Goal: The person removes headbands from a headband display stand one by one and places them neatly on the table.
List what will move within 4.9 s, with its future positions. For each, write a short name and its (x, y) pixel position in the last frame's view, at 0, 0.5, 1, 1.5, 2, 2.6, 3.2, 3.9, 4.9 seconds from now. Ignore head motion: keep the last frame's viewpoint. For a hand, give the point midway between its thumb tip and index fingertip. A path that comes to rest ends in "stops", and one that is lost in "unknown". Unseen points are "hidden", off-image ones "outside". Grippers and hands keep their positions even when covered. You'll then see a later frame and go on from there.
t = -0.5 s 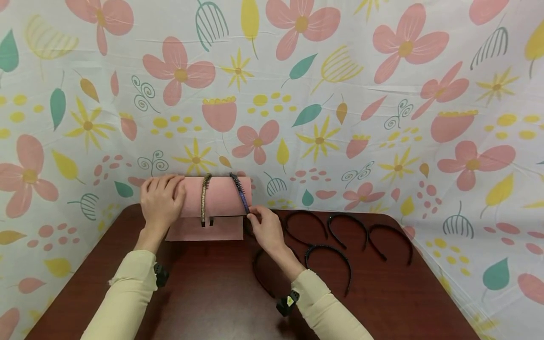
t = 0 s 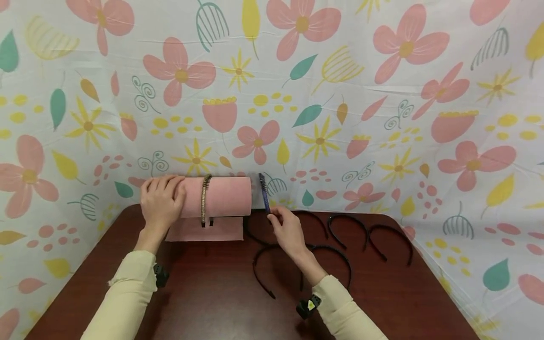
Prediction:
blue headband: (264, 194) (282, 201) (313, 213) (333, 224) (350, 238) (368, 258) (375, 270) (375, 274) (376, 275)
right hand: (276, 214) (295, 222) (316, 234) (334, 243) (348, 255) (364, 273) (369, 285) (363, 277) (312, 254)

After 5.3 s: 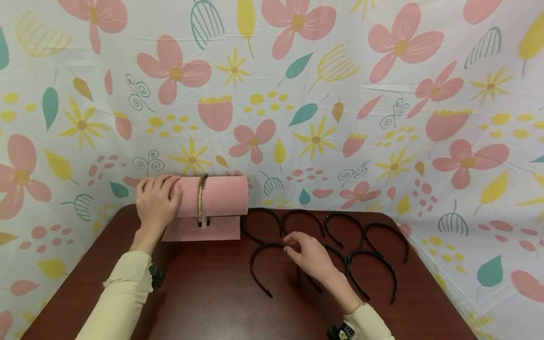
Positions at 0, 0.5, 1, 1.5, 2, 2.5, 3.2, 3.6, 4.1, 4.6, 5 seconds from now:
gold headband: (201, 198) (201, 198) (201, 198) (201, 198) (201, 198) (200, 197) (222, 196) (230, 196) (255, 195) (271, 200) (291, 206)
right hand: (293, 246) (274, 240) (255, 232) (228, 228) (211, 223) (207, 216) (230, 217) (238, 219) (252, 219) (268, 224) (290, 231)

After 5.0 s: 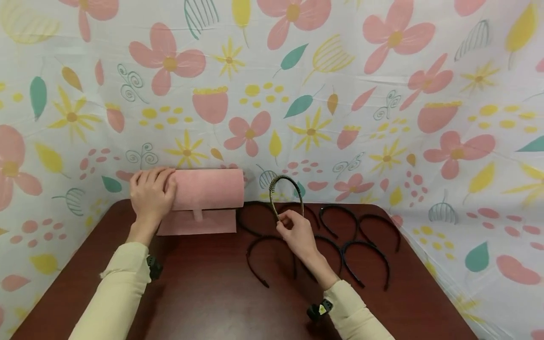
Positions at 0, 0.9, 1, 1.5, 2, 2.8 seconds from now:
gold headband: (286, 197) (329, 218) (334, 221) (363, 231) (390, 247) (424, 272)
right hand: (286, 222) (329, 239) (334, 242) (363, 252) (389, 268) (417, 290)

